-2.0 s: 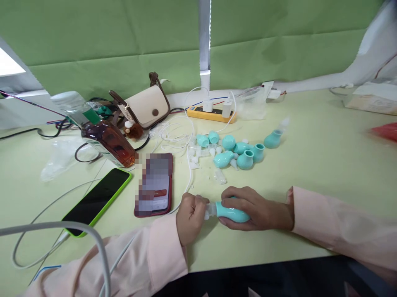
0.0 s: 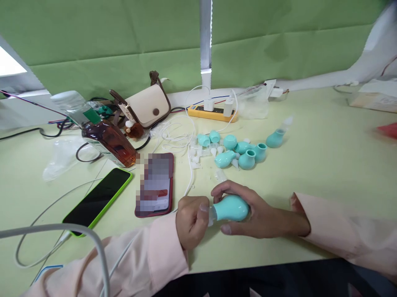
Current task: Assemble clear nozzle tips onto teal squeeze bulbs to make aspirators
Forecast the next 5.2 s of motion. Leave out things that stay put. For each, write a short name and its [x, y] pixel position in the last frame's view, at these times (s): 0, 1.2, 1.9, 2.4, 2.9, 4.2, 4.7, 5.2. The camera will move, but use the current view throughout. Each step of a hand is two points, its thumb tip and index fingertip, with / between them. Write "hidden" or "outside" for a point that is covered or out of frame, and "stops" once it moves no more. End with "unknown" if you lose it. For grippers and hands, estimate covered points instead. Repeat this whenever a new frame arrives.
teal squeeze bulb: [232, 209] [200, 218] [207, 223] [205, 211] [208, 211] [212, 217] [211, 213] [210, 210]
clear plastic connector tube: [212, 215] [207, 209] [218, 213] [215, 201] [221, 202] [224, 208] [227, 212] [222, 208]
translucent white nozzle tip: hidden hidden hidden [203, 162] [232, 198] [235, 204] [235, 209] [230, 205]
left hand: [208, 203]/[201, 224] [211, 217]/[212, 204] [224, 221]/[222, 212] [224, 210]/[221, 206] [227, 208]/[226, 202] [230, 213]/[226, 205] [233, 216]/[228, 205] [231, 214]/[226, 202]
right hand: [223, 231]/[215, 201] [212, 184]/[203, 171] [197, 167]/[198, 166] [209, 166]/[207, 165] [242, 198]/[232, 195] [241, 211]/[233, 209] [242, 217]/[241, 217] [235, 214]/[236, 212]

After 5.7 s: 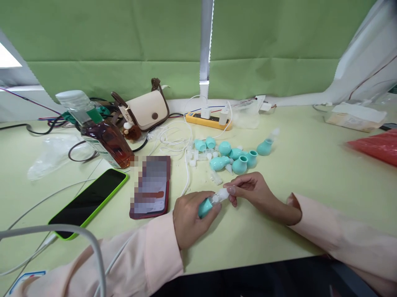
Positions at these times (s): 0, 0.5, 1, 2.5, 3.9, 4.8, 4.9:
teal squeeze bulb: [205, 208] [202, 209] [203, 214] [267, 160] stops
clear plastic connector tube: [217, 198] [215, 197] [215, 198] [273, 151] stops
translucent white nozzle tip: [224, 193] [222, 193] [223, 194] [280, 143] stops
clear plastic connector tube: [216, 178] [216, 178] [216, 178] [216, 178] [221, 201] [226, 194] [225, 193]
left hand: [220, 206]/[219, 199] [218, 202]/[218, 214] [220, 201]/[219, 217] [211, 203]/[219, 207] [205, 188]/[209, 184] [205, 187]/[203, 184] [205, 187]/[202, 186]
right hand: [227, 192]/[228, 196] [224, 191]/[229, 200] [226, 192]/[228, 204] [278, 145]/[285, 140] [224, 202]/[217, 187] [228, 201]/[223, 194] [227, 199]/[224, 193]

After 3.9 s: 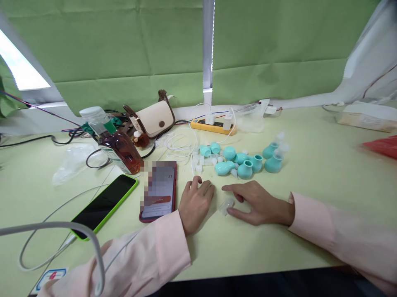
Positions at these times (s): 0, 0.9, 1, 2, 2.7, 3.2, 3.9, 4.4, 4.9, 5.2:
clear plastic connector tube: [226, 205] [232, 198] [231, 198] [227, 202] [228, 205] [229, 207] [230, 206] [230, 203] [227, 206] [225, 202]
left hand: [211, 193]/[214, 189] [211, 192]/[208, 189] [210, 192]/[208, 191] [223, 205]/[224, 201] [219, 203]/[225, 201] [219, 203]/[226, 203] [225, 206]/[230, 202] [225, 211]/[231, 201] [228, 214]/[231, 201] [225, 211]/[229, 199]
right hand: [230, 206]/[223, 192] [234, 206]/[228, 199] [233, 204]/[230, 198] [226, 201]/[228, 213] [225, 199]/[235, 214] [225, 197]/[236, 215] [225, 198]/[235, 213] [226, 192]/[234, 211] [225, 195]/[227, 218] [227, 199]/[225, 209]

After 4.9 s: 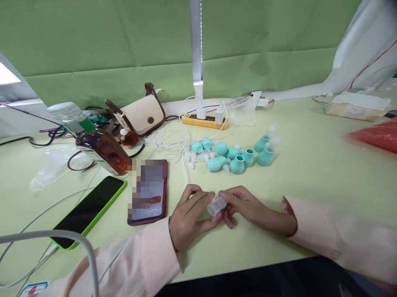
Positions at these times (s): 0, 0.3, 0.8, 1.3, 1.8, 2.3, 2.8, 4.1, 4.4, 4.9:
clear plastic connector tube: [216, 205] [214, 202] [216, 201] [214, 202] [214, 205] [214, 205] [215, 203] [205, 195] [203, 192] [206, 194]
left hand: [219, 212]/[222, 199] [216, 209]/[219, 197] [213, 208]/[222, 195] [219, 209]/[218, 198] [221, 219]/[216, 199] [221, 215]/[221, 205] [215, 212]/[217, 195] [208, 199]/[206, 189] [208, 196]/[205, 187] [210, 199]/[207, 191]
right hand: [216, 193]/[218, 216] [218, 197]/[216, 207] [218, 204]/[214, 197] [220, 210]/[214, 200] [221, 212]/[215, 205] [221, 211]/[216, 203] [222, 210]/[219, 201] [221, 207]/[217, 187] [222, 183]/[215, 170] [225, 173]/[208, 167]

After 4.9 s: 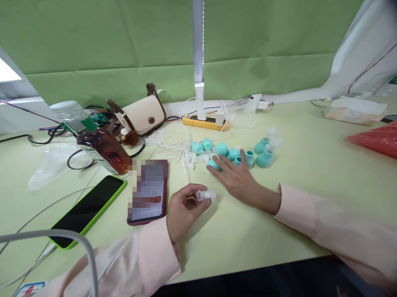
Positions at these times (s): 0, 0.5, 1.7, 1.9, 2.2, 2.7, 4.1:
clear plastic connector tube: [206, 195] [203, 193] [205, 194] [205, 193] [205, 196] [206, 200] [209, 218]
teal squeeze bulb: [215, 164] [215, 169] [227, 187] [227, 189] [228, 194] [228, 195] [225, 217]
left hand: [210, 199]/[207, 191] [208, 197]/[202, 191] [211, 199]/[206, 191] [209, 199]/[207, 190] [208, 202]/[208, 193] [211, 207]/[211, 196] [204, 210]/[202, 230]
right hand: [225, 174]/[208, 168] [227, 172]/[211, 169] [229, 199]/[225, 182] [222, 202]/[219, 185] [220, 202]/[218, 191] [217, 207]/[219, 190] [213, 233]/[213, 207]

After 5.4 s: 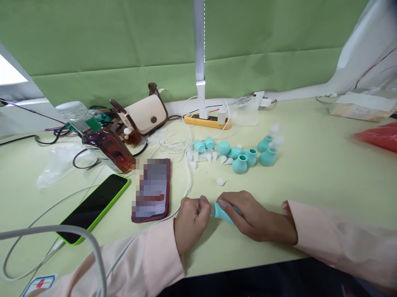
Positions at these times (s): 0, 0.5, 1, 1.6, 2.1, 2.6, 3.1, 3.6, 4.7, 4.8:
clear plastic connector tube: [212, 210] [212, 213] [211, 202] [210, 214] [203, 193] [215, 200] [218, 207] [220, 214] [216, 206] [214, 205]
teal squeeze bulb: [226, 212] [227, 214] [229, 205] [229, 211] [197, 207] [200, 209] [203, 215] [206, 221] [202, 214] [201, 213]
translucent white nozzle tip: [221, 181] [221, 181] [221, 181] [221, 181] [221, 181] [228, 188] [229, 202] [231, 211] [226, 202] [223, 201]
left hand: [205, 196]/[197, 217] [208, 203]/[200, 225] [213, 209]/[212, 203] [216, 222]/[219, 210] [205, 199]/[206, 194] [218, 207]/[217, 203] [221, 213]/[220, 215] [222, 220]/[220, 216] [223, 215]/[220, 207] [221, 212]/[219, 208]
right hand: [220, 203]/[227, 217] [216, 203]/[226, 219] [229, 192]/[224, 200] [233, 212]/[221, 209] [223, 187]/[217, 176] [227, 200]/[221, 188] [233, 213]/[220, 204] [236, 222]/[225, 217] [231, 211]/[219, 201] [230, 205]/[220, 199]

